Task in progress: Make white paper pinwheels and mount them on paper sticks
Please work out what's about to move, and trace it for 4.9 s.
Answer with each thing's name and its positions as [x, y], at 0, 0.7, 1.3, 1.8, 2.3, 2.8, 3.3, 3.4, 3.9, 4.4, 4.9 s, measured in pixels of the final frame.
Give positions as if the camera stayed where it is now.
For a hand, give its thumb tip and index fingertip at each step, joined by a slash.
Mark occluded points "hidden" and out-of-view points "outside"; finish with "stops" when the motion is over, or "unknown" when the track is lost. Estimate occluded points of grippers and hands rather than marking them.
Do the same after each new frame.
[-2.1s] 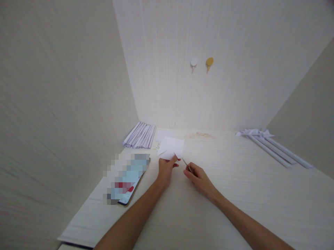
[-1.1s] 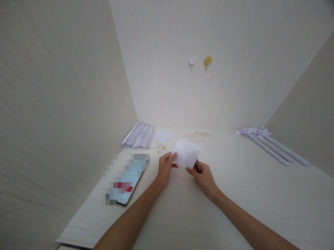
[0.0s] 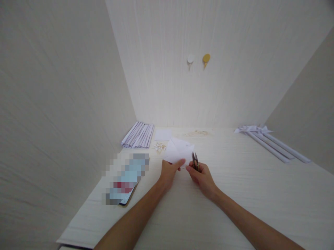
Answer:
white paper square with diagonal cuts: [178, 151] [179, 151] [179, 150] [179, 151] [179, 151] [178, 151] [178, 151] [178, 151] [180, 152] [167, 148] [166, 148]
small metal thread snips: [195, 162] [197, 161] [197, 161] [196, 160] [196, 160] [196, 160] [196, 160] [196, 160] [197, 159] [188, 165] [184, 164]
left hand: [186, 159]/[182, 161] [187, 161]/[183, 162] [186, 160]/[183, 162] [187, 161]/[183, 164] [187, 161]/[184, 162] [187, 161]/[183, 162] [187, 160]/[183, 163] [186, 160]/[183, 163] [187, 160]/[184, 163] [175, 152]/[175, 153] [174, 151]/[174, 152]

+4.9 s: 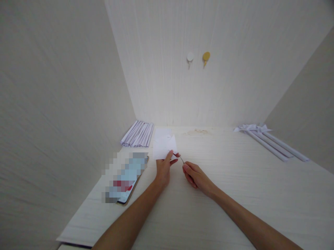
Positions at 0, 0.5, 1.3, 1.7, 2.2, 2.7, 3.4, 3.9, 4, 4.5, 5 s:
white paper square with diagonal cuts: [165, 147] [168, 148] [167, 148] [165, 148] [178, 151] [184, 150] [175, 151] stops
small metal thread snips: [184, 162] [184, 162] [184, 163] [182, 163] [195, 159] [208, 156] [195, 159] stops
left hand: [173, 150]/[173, 151] [177, 152]/[176, 152] [176, 152]/[177, 153] [175, 151]/[174, 151] [184, 157]/[182, 157] [185, 158]/[184, 160] [182, 156]/[180, 161] [184, 157]/[181, 164] [185, 157]/[181, 163] [185, 157]/[182, 161] [185, 159]/[182, 164]
right hand: [182, 164]/[187, 175] [182, 164]/[187, 176] [182, 164]/[187, 174] [182, 165]/[187, 175] [184, 164]/[192, 168] [195, 156]/[199, 160] [185, 163]/[185, 165] [185, 162]/[186, 167] stops

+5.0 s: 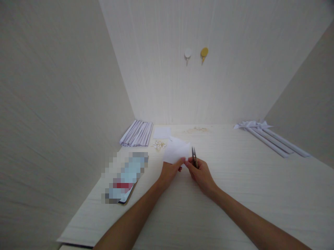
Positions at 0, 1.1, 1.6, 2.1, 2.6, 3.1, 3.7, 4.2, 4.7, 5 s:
white paper square with diagonal cuts: [177, 149] [165, 147] [165, 147] [165, 147] [165, 147] [175, 149] [182, 151] [186, 150] [176, 150] [174, 150]
small metal thread snips: [195, 158] [182, 161] [183, 161] [183, 161] [189, 155] [193, 159] [208, 153] [203, 153] [197, 155] [194, 158]
left hand: [184, 157]/[182, 162] [175, 150]/[176, 151] [175, 150]/[177, 152] [176, 150]/[177, 152] [175, 150]/[174, 151] [180, 153]/[178, 155] [188, 160]/[187, 163] [185, 161]/[189, 158] [184, 156]/[183, 156] [182, 155]/[181, 157]
right hand: [184, 161]/[187, 166] [182, 164]/[184, 173] [182, 164]/[184, 172] [182, 164]/[186, 172] [184, 161]/[186, 165] [183, 164]/[186, 165] [196, 153]/[199, 157] [192, 156]/[198, 162] [189, 160]/[190, 162] [183, 164]/[185, 165]

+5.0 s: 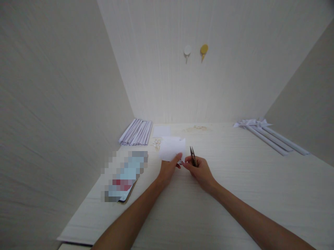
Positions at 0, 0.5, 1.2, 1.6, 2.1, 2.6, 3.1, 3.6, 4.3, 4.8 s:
white paper square with diagonal cuts: [173, 149] [174, 149] [174, 149] [174, 149] [176, 150] [166, 146] stops
small metal thread snips: [194, 157] [194, 156] [195, 156] [195, 156] [197, 155] [184, 159] stops
left hand: [181, 153]/[180, 155] [183, 155]/[181, 158] [183, 155]/[181, 156] [183, 155]/[181, 155] [184, 155]/[183, 156] [174, 149]/[175, 149] stops
right hand: [182, 163]/[185, 163] [182, 161]/[185, 164] [183, 159]/[186, 164] [184, 158]/[186, 164] [186, 157]/[189, 162] [183, 158]/[183, 167] [182, 160]/[185, 169] stops

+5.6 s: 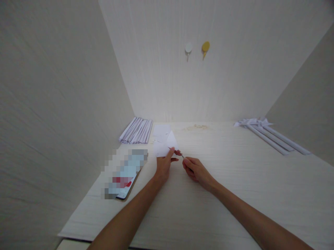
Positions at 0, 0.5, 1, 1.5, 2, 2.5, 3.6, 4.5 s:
white paper square with diagonal cuts: [165, 144] [166, 145] [166, 144] [166, 145] [171, 146] [177, 147] [180, 150] [176, 148]
small metal thread snips: [184, 158] [183, 158] [184, 158] [183, 158] [195, 152] [194, 152] [188, 133] [183, 131]
left hand: [175, 148]/[176, 150] [175, 148]/[177, 151] [175, 148]/[177, 151] [174, 147]/[176, 150] [181, 151]/[182, 154] [184, 154]/[185, 158] [184, 157]/[184, 156] [180, 153]/[181, 152]
right hand: [182, 158]/[186, 168] [182, 158]/[186, 168] [181, 159]/[187, 168] [182, 159]/[185, 168] [190, 152]/[190, 159] [186, 155]/[190, 161] [189, 134]/[188, 134] [183, 132]/[183, 132]

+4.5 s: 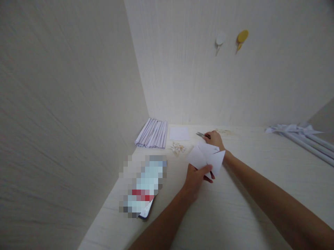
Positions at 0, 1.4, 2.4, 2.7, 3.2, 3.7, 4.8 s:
small metal thread snips: [204, 136] [214, 140] stops
left hand: [213, 166]/[212, 164] [211, 163]/[208, 164] [214, 167]/[212, 170] [214, 167]/[211, 170] [213, 166]/[210, 170] [218, 169]/[215, 168] [203, 158]/[200, 162]
right hand: [204, 137]/[203, 136] [217, 173]/[222, 177] [216, 176]/[217, 180] [214, 180]/[215, 181] [216, 182]/[217, 180] [213, 178]/[214, 180] [215, 176]/[216, 175]

